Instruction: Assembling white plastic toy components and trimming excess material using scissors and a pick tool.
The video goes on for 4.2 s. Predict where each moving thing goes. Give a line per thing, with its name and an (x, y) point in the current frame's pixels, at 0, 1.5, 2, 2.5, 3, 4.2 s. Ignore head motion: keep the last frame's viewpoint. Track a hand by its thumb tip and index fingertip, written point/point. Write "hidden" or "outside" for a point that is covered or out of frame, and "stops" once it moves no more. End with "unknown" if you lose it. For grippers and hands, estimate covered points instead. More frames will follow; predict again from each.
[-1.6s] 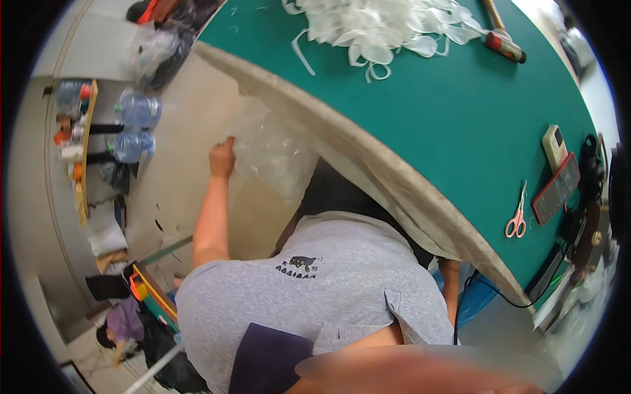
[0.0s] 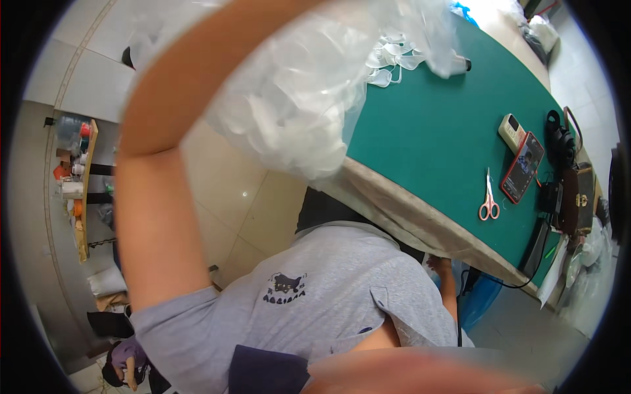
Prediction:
large clear plastic bag of white parts: (281, 98) hidden (319, 45) (304, 50) (267, 37) (424, 63)
pink-handled scissors: (489, 199) (489, 199) (485, 196) (485, 208) (490, 213) (535, 230)
green-handled pick tool: hidden (519, 238) (485, 228) (487, 239) (492, 243) (541, 254)
right hand: (428, 254)/(428, 259) (511, 222)/(516, 226) (480, 223)/(488, 212) (483, 235)/(489, 227) (490, 241)/(496, 231) (543, 239)/(543, 239)

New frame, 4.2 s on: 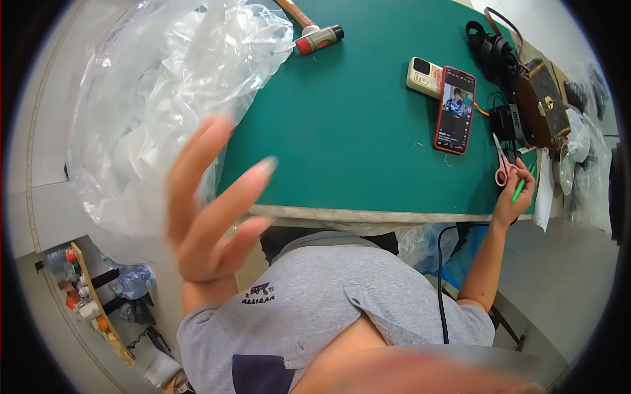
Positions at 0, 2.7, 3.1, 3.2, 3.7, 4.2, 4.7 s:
pink-handled scissors: (503, 163) (481, 159) stops
green-handled pick tool: (520, 187) (510, 214) (508, 224) (511, 235) (515, 243) (402, 84) (491, 29)
white goggle-shaped plastic frame: hidden hidden hidden hidden (370, 68) (362, 61) (368, 49)
bunch of white plastic frames: hidden hidden (340, 47) (362, 83) (359, 126) stops
right hand: (516, 169)/(516, 169) (510, 195)/(511, 186) (510, 204)/(510, 199) (512, 214)/(514, 209) (519, 220)/(519, 214) (389, 77)/(390, 66) outside

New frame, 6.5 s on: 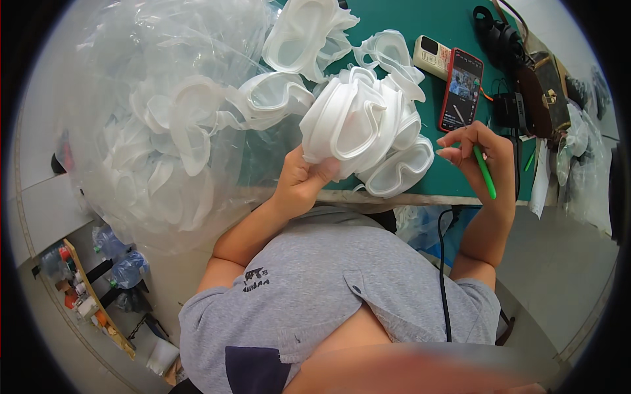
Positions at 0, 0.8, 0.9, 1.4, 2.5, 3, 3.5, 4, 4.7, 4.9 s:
green-handled pick tool: (483, 169) (451, 176) (454, 183) (423, 167) (422, 180) (450, 144) (481, 112) (477, 106) (368, 169) (416, 162)
white goggle-shaped plastic frame: (345, 123) (349, 141) (351, 138) (343, 134) (327, 139) (335, 150) (341, 141) (329, 154) (339, 169) (337, 154)
thin translucent plastic scrap: hidden hidden hidden hidden hidden (350, 129) (390, 84) (404, 85) (393, 137) (389, 152)
left hand: (337, 166)/(342, 136) (343, 177)/(347, 161) (346, 177)/(351, 160) (338, 171)/(339, 152) (319, 184)/(308, 154) (292, 174)/(330, 141) (303, 146)/(341, 145) (297, 163)/(338, 131) (308, 128)/(331, 151) (295, 114)/(317, 145)
right hand: (444, 149)/(472, 153) (414, 171)/(404, 143) (418, 175)/(407, 145) (382, 183)/(384, 167) (375, 150)/(376, 143) (394, 134)/(391, 127) (451, 79)/(452, 70) (435, 88)/(421, 84) (355, 148)/(357, 137) (395, 135)/(404, 129)

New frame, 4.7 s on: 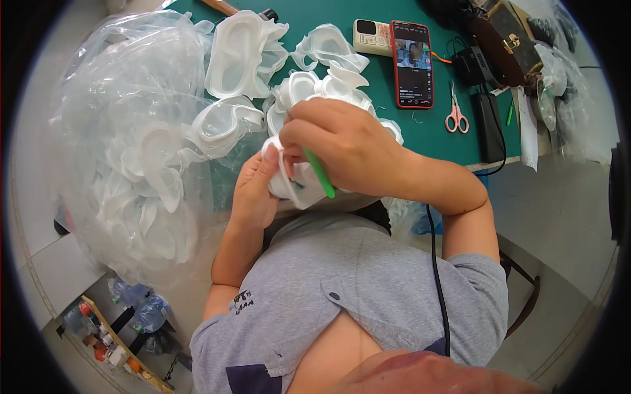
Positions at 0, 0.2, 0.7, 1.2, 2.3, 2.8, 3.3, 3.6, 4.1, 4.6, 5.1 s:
green-handled pick tool: (317, 169) (362, 149) outside (379, 125) (304, 143) (330, 138) (336, 125) (345, 129) (336, 170) (336, 173) (339, 167)
white goggle-shaped plastic frame: (294, 175) (292, 161) (290, 153) (285, 147) (285, 168) (283, 163) (295, 174) (300, 181) (290, 191) (296, 190) (296, 190)
thin translucent plastic scrap: (331, 131) (331, 147) (346, 23) (293, 28) (293, 28) (293, 28) hidden hidden hidden hidden hidden
left hand: (259, 144)/(288, 160) (243, 135)/(270, 158) (217, 132)/(270, 112) (202, 131)/(272, 105) (242, 144)/(264, 176) (240, 132)/(267, 151) (256, 134)/(285, 150) (276, 139)/(295, 156) (283, 143)/(297, 143) stops
right hand: (300, 152)/(295, 141) (334, 128)/(337, 120) outside (340, 120)/(331, 104) (282, 127)/(259, 118) (299, 114)/(275, 110) (300, 137)/(313, 127) (311, 144)/(320, 134) (317, 157)/(292, 144) (316, 159)/(290, 146) (321, 154)/(295, 144)

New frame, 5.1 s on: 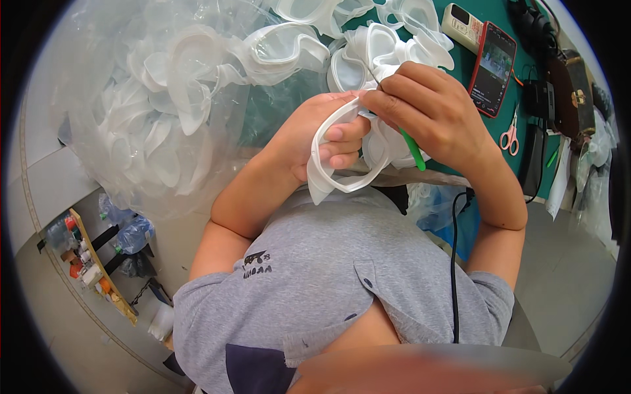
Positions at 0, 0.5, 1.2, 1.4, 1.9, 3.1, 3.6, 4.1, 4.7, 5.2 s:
pink-handled scissors: (512, 132) (512, 132) (512, 132) (512, 132) (512, 132) (509, 139) (517, 125) (387, 81) (392, 80) (395, 79)
green-handled pick tool: (407, 141) (425, 133) (406, 159) (411, 155) (404, 156) (524, 147) (519, 146) (412, 87) (420, 89) (420, 90)
white goggle-shaped plastic frame: (349, 148) (354, 145) (353, 152) (352, 150) (354, 152) (338, 127) (347, 129) (351, 133) stops
left hand: (352, 88)/(371, 102) (356, 90)/(376, 105) (354, 90)/(367, 113) (357, 91)/(367, 113) (359, 94)/(365, 114) (330, 85)/(352, 86) (338, 88)/(362, 89) (344, 87)/(372, 83) (349, 88)/(383, 87) (348, 87)/(384, 87)
right hand: (389, 119)/(370, 97) (403, 110)/(391, 87) (386, 135)/(363, 110) (389, 136)/(370, 108) (382, 134)/(358, 109) (513, 150)/(523, 144) (513, 142)/(514, 131) (430, 78)/(391, 51) (433, 80)/(395, 52) (437, 78)/(398, 53)

